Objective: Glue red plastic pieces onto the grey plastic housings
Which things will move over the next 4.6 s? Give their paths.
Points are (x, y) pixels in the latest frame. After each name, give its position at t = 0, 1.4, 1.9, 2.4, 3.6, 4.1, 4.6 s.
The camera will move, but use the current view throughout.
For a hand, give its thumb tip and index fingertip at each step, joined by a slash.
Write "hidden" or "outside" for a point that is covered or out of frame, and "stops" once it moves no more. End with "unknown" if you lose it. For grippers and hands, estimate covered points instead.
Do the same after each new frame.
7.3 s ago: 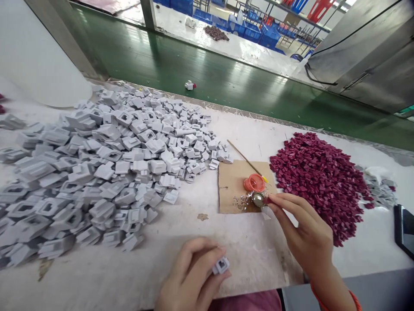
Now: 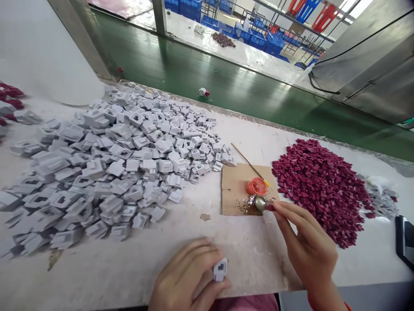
grey plastic housing: hidden (263, 108) (257, 105) (251, 101) stops
red plastic piece: (270, 207) (269, 107) (263, 105) (256, 103) stops
red plastic piece: hidden hidden hidden (343, 258) (310, 257) (277, 208) (268, 205)
right hand: (277, 218)/(272, 210) (322, 233)/(327, 230) unknown

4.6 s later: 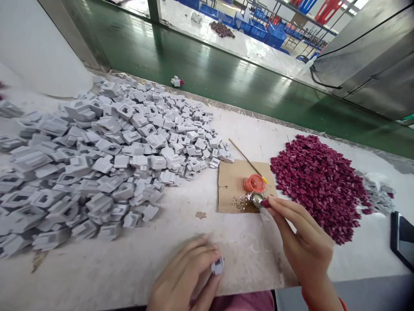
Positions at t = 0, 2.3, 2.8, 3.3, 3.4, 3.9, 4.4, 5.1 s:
grey plastic housing: (218, 265) (228, 101) stops
red plastic piece: (265, 203) hidden hidden (233, 84) stops
grey plastic housing: hidden hidden hidden (238, 257) (236, 258) (229, 245) (229, 242) hidden
red plastic piece: hidden hidden hidden (286, 224) (284, 221) (274, 207) (264, 200) (273, 200)
left hand: (212, 270)/(224, 258) (221, 127)/(222, 121) (161, 238)/(176, 226) (246, 276)/(241, 245) (242, 271)/(239, 246) (227, 250)/(231, 240) (224, 246)/(231, 230) unknown

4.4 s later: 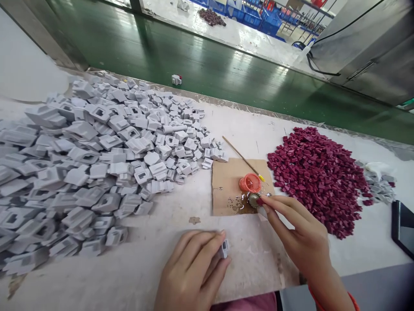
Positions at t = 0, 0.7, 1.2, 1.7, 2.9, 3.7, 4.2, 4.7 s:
red plastic piece: (260, 201) (269, 201) hidden hidden (255, 201) (219, 258) (215, 259) hidden

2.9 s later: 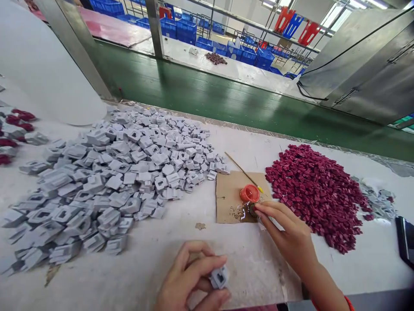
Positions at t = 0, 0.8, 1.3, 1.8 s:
red plastic piece: (255, 208) (224, 260) (220, 262) hidden
right hand: (262, 213)/(257, 208) (234, 270)/(227, 265) (239, 276)/(237, 249) (317, 237)/(331, 223)

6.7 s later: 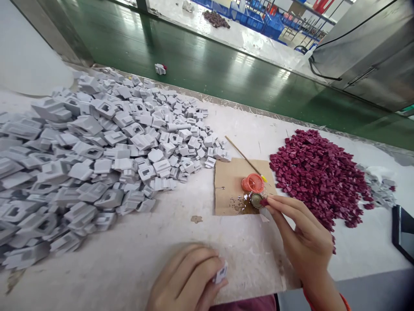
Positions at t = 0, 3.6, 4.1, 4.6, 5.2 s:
grey plastic housing: (221, 273) (196, 74) stops
red plastic piece: (264, 201) (202, 77) stops
grey plastic housing: hidden (216, 279) (216, 271) (215, 265) (211, 265)
red plastic piece: hidden (286, 213) (268, 202) (265, 205) (219, 264)
left hand: (215, 268)/(222, 262) (229, 294)/(219, 272) unknown
right hand: (273, 211)/(268, 203) (286, 219)/(286, 200) (279, 209)/(270, 199) (273, 213)/(269, 204) (230, 270)/(222, 268)

